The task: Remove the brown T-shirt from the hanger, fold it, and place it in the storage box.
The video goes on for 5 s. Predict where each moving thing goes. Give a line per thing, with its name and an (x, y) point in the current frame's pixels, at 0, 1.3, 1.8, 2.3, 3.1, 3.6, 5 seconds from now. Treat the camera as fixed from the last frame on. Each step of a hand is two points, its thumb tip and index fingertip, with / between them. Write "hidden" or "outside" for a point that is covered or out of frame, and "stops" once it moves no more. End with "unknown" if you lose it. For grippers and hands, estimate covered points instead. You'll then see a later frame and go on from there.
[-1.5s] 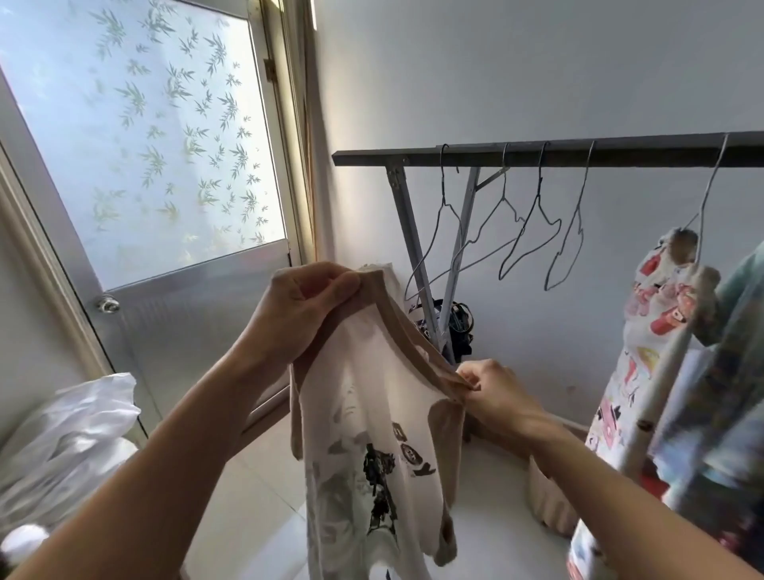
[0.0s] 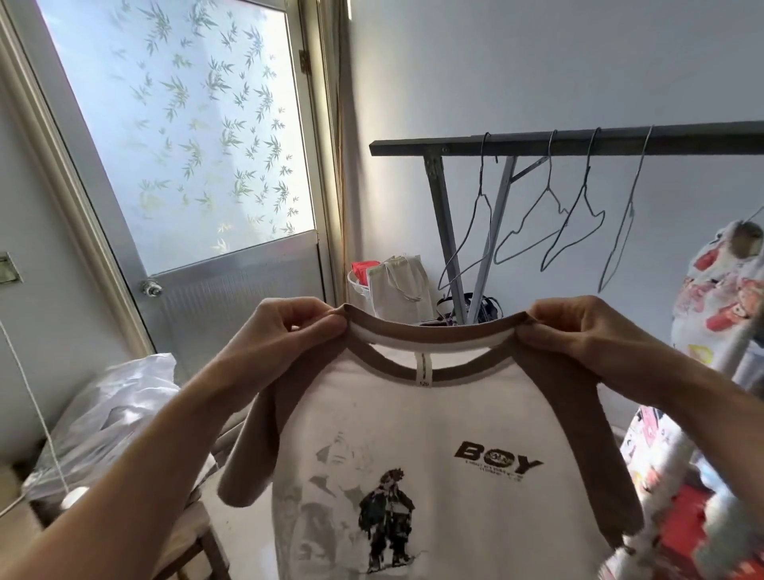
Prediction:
brown and cream T-shirt: (430, 460) (448, 434) (448, 444) (456, 468) (483, 449) (455, 451) (411, 400)
left hand: (346, 318)/(349, 330) (346, 334)/(379, 349) (397, 319)/(411, 336) (420, 313)/(463, 354) (437, 388)/(438, 390) (413, 313)/(406, 329) (485, 274)/(448, 284)
right hand: (517, 330)/(515, 346) (518, 319)/(502, 336) (484, 319)/(455, 339) (430, 325)/(437, 343) (482, 330)/(462, 332) (491, 326)/(485, 344) (496, 369)/(487, 370)

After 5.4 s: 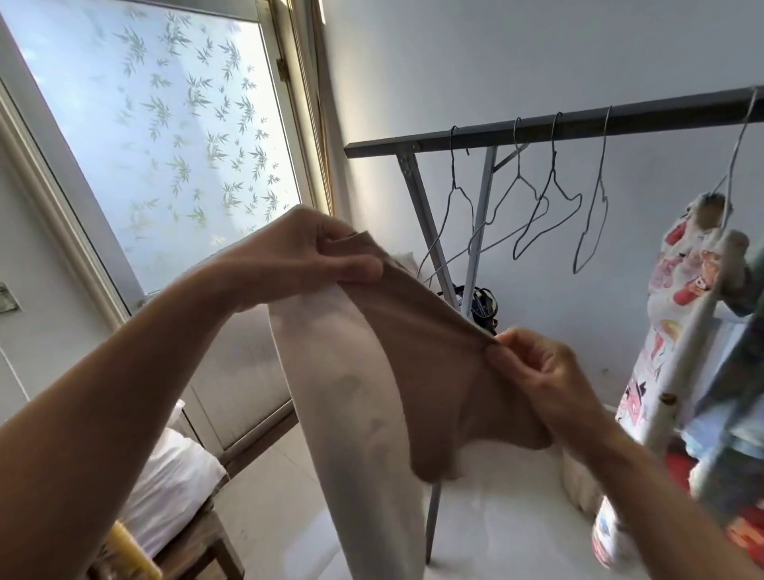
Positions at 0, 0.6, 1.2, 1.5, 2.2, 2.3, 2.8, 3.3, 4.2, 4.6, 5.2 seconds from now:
brown and cream T-shirt: (382, 395) (395, 384) (419, 384) (375, 404) (408, 420) (420, 414) (407, 452) (409, 448) (402, 419) (418, 432) (438, 431)
left hand: (390, 272)/(379, 273) (363, 233)/(374, 234) (369, 223)/(387, 231) (411, 227)/(410, 247) (308, 279)/(385, 299) (362, 344)/(392, 345) (377, 367)/(378, 339) (370, 352)/(361, 357) (370, 347)/(379, 332) (344, 350)/(318, 320) (369, 406)/(372, 344)
right hand: (480, 351)/(484, 361) (535, 337)/(536, 345) (562, 312)/(547, 312) (485, 312)/(487, 303) (406, 360)/(405, 341) (415, 352)/(415, 339) (414, 404)/(427, 321) (434, 362)/(433, 352) (437, 386)/(432, 389) (446, 359)/(437, 369) (455, 339)/(451, 366)

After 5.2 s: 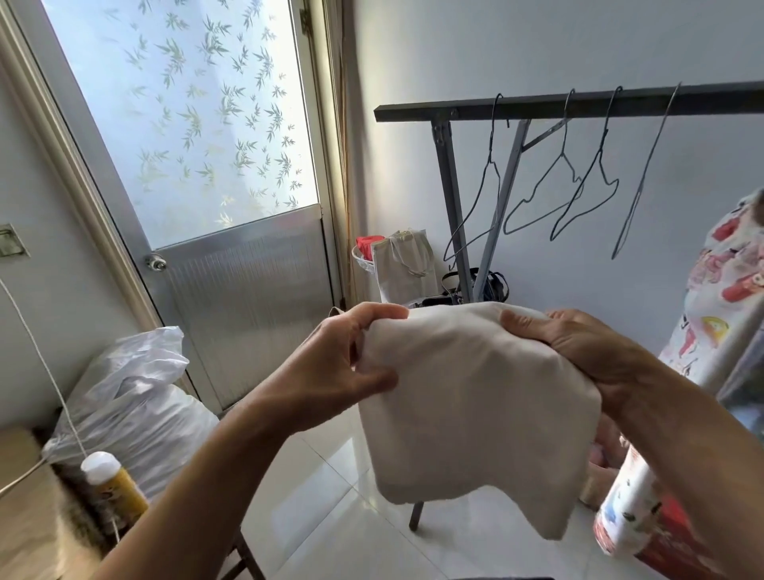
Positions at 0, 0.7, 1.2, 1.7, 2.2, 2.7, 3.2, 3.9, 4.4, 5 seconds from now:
brown and cream T-shirt: (475, 407) (454, 420) (430, 415) (427, 475) (450, 498) (459, 511) outside outside outside outside
left hand: (404, 376)/(412, 313) (380, 331)/(398, 360) (364, 360)/(382, 367) (346, 392)/(397, 433) (437, 473)/(429, 468) (427, 488)/(404, 470) outside outside outside (461, 559)/(462, 551)
right hand: (497, 315)/(492, 343) (520, 299)/(500, 330) (504, 392)/(455, 388) (453, 396)/(429, 405) (467, 488)/(455, 491) (478, 496)/(473, 490) outside outside outside (476, 570)/(468, 566)

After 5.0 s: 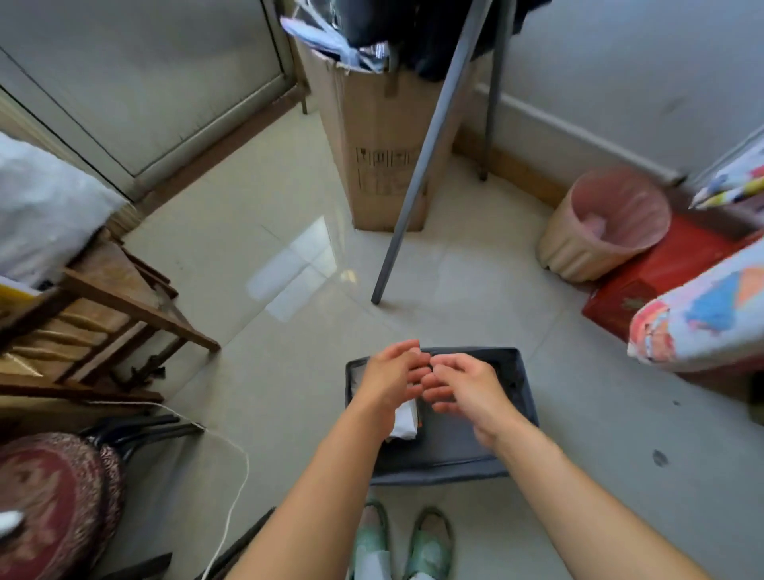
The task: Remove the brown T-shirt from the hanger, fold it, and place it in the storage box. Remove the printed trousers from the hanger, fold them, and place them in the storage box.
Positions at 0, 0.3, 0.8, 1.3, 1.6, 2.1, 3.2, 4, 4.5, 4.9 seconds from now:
cupcake-print trousers: (704, 309) (704, 309) (704, 309) outside outside outside outside outside (728, 123) (647, 50)
left hand: (418, 359)/(422, 347) (496, 261)/(506, 251) unknown
right hand: (438, 372)/(428, 367) (526, 297)/(506, 292) unknown

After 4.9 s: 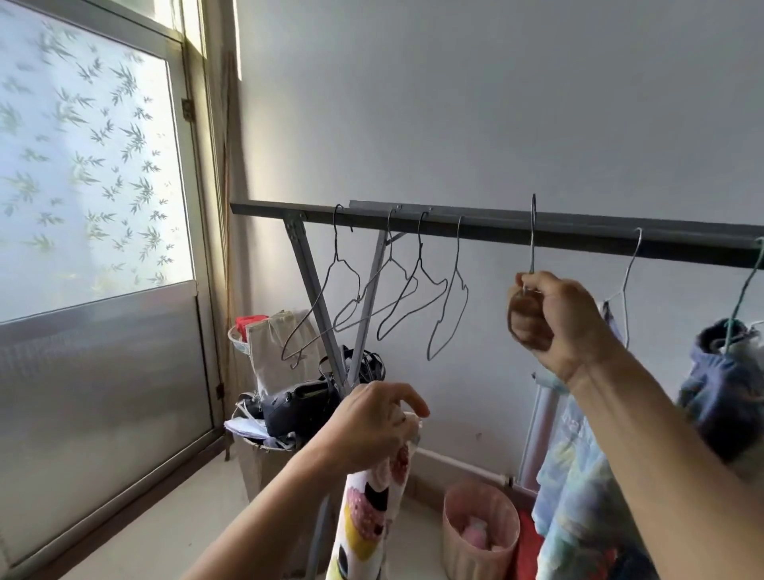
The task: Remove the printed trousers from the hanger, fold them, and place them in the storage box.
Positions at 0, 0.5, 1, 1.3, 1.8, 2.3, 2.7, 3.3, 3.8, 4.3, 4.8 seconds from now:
cupcake-print trousers: (370, 508) (370, 495) (338, 529) (320, 554) (327, 554) (338, 554) (358, 558) (311, 546) (326, 539) (334, 478) (348, 471)
white wire hanger: (529, 287) (507, 313) (515, 308) stops
left hand: (420, 420)/(430, 411) (381, 388)/(398, 385) (363, 397)/(379, 398) (319, 408)/(336, 410) (280, 432)/(272, 404) (306, 435)/(311, 415) (329, 456)/(315, 440) (297, 424)/(311, 360) (325, 384)/(322, 327) (306, 457)/(303, 410) (260, 466)/(308, 456)
right hand: (519, 281)/(537, 286) (502, 306)/(506, 304) (477, 332)/(460, 304) (351, 461)/(352, 430) (364, 430)/(367, 426) (343, 414)/(337, 405) (360, 438)/(359, 418) (353, 417)/(362, 396) (355, 383)/(351, 364) (369, 369)/(358, 350) (386, 343)/(372, 331)

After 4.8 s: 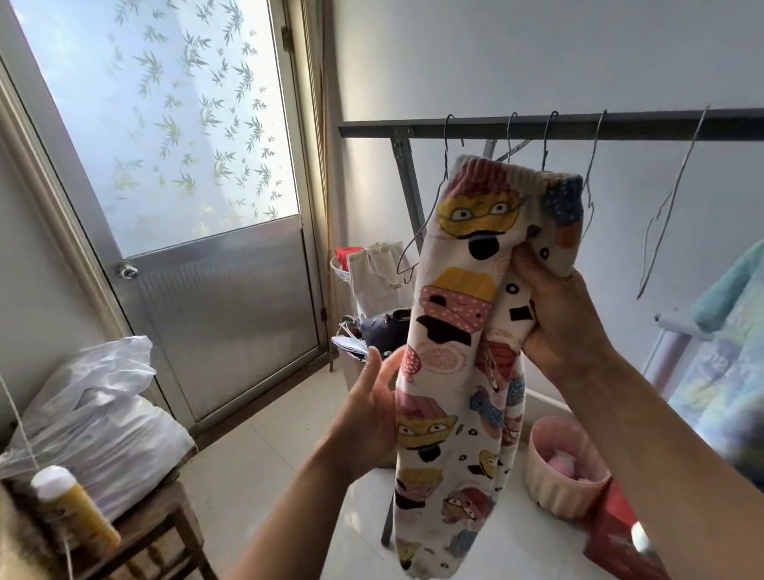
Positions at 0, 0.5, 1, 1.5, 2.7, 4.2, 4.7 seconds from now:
cupcake-print trousers: (468, 365) (435, 358) (415, 421) (407, 382) (407, 371) (424, 407) (419, 421)
left hand: (389, 352)/(425, 354) (386, 374)/(374, 367) (366, 368)/(381, 363) (380, 392)/(381, 330) (377, 323)/(361, 313) (370, 367)/(375, 358) (393, 395)/(389, 380)
right hand: (514, 247)/(499, 235) (540, 234)/(512, 232) (542, 280)/(464, 295) (442, 388)/(438, 326) (469, 302)/(472, 293) (438, 344)/(429, 331) (457, 331)/(434, 342)

